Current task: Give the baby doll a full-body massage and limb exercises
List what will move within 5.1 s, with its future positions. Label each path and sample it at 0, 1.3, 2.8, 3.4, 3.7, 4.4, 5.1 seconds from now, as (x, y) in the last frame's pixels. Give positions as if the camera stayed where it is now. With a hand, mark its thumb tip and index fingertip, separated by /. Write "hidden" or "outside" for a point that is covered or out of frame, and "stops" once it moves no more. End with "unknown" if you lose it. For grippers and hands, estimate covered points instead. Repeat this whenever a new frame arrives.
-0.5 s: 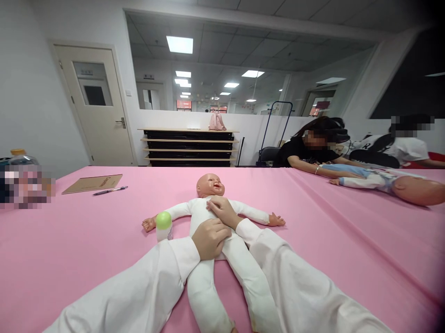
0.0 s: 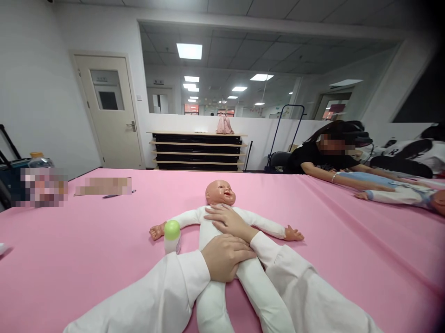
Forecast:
left hand: (243, 263)/(257, 257) (235, 257)/(241, 264) (229, 250)/(238, 255) (239, 252)/(248, 251) (240, 263)/(247, 264) (235, 253)/(236, 260) (228, 239)/(236, 235)
right hand: (212, 221)/(203, 219) (217, 220)/(218, 227) (221, 213)/(215, 218) (225, 215)/(214, 211) (225, 221)/(212, 224) (226, 220)/(216, 225) (227, 215)/(216, 212)

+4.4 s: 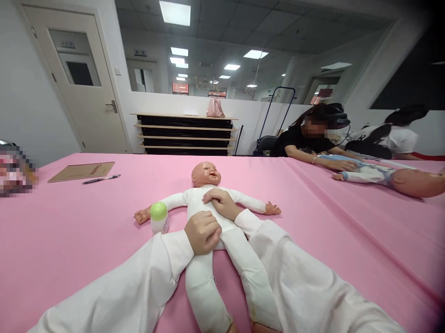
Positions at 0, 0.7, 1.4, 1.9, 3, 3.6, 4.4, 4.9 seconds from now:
left hand: (220, 228)/(221, 234) (215, 216)/(222, 212) (202, 194)/(199, 188) (179, 198)/(171, 186) (187, 204)/(187, 194) (186, 203)/(185, 194) (183, 205)/(185, 194) (174, 204)/(177, 196)
right hand: (213, 200)/(203, 204) (214, 195)/(204, 192) (210, 199)/(214, 188) (244, 201)/(250, 191) (229, 207)/(234, 198) (231, 204)/(226, 195) (236, 205)/(232, 195) (249, 203)/(250, 197)

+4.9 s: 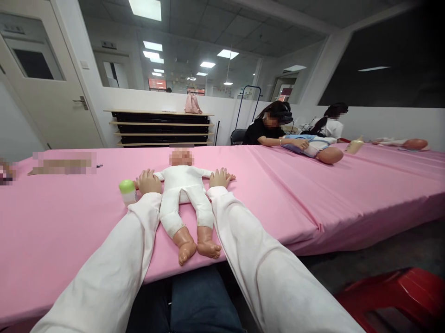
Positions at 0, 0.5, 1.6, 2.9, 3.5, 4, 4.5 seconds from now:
left hand: (156, 177)/(158, 172) (190, 186)/(197, 187) (185, 193)/(196, 194) (181, 198)/(186, 187) (183, 214)/(192, 216) (176, 205)/(184, 194) (187, 226)/(193, 225)
right hand: (213, 173)/(214, 170) (179, 171)/(177, 173) (174, 176)/(169, 178) (198, 192)/(189, 185) (203, 224)/(184, 219) (205, 201)/(197, 186) (204, 226)/(191, 222)

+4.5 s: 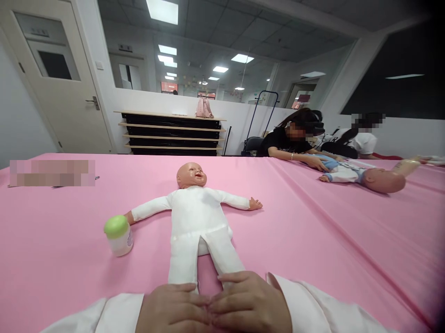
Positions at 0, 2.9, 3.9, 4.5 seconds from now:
baby doll in white bodysuit: (197, 214) (197, 212) (198, 205) (198, 203)
left hand: outside/(214, 332) (180, 280)/(191, 273) (193, 278)/(205, 269) (176, 252)/(188, 240)
right hand: outside/(211, 326) (236, 317)/(215, 295) (223, 309)/(200, 279) (228, 260)/(219, 228)

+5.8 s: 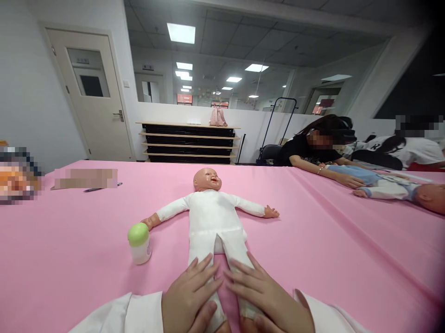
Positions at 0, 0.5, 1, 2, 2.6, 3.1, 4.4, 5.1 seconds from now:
left hand: (212, 303)/(225, 277) (206, 294)/(218, 272) (212, 297)/(225, 275) (211, 293)/(224, 274) (198, 269)/(203, 246) (206, 311)/(222, 311) (190, 267)/(198, 284) (178, 218)/(178, 215)
right hand: (247, 319)/(224, 284) (263, 300)/(246, 258) (244, 310)/(225, 274) (245, 321)/(225, 272) (247, 271)/(243, 235) outside (272, 279)/(253, 268) (238, 215)/(235, 214)

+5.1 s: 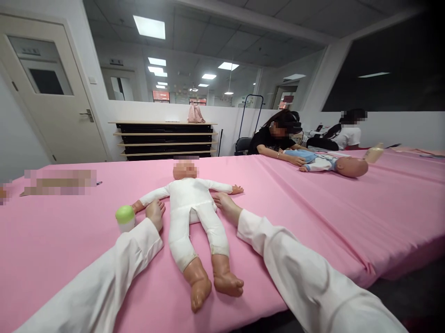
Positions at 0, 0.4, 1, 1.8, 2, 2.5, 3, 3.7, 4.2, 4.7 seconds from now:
left hand: (161, 201)/(161, 198) (160, 187)/(162, 187) (157, 184)/(146, 185) (171, 177)/(167, 176) (171, 178)/(166, 175) (169, 191)/(168, 184) unknown
right hand: (211, 192)/(209, 192) (224, 183)/(222, 179) (221, 177)/(235, 173) (207, 176)/(206, 167) (208, 175)/(208, 167) (211, 188)/(221, 173) (210, 185)/(214, 172) (210, 177)/(210, 167) (211, 186)/(215, 173) (211, 185)/(213, 173)

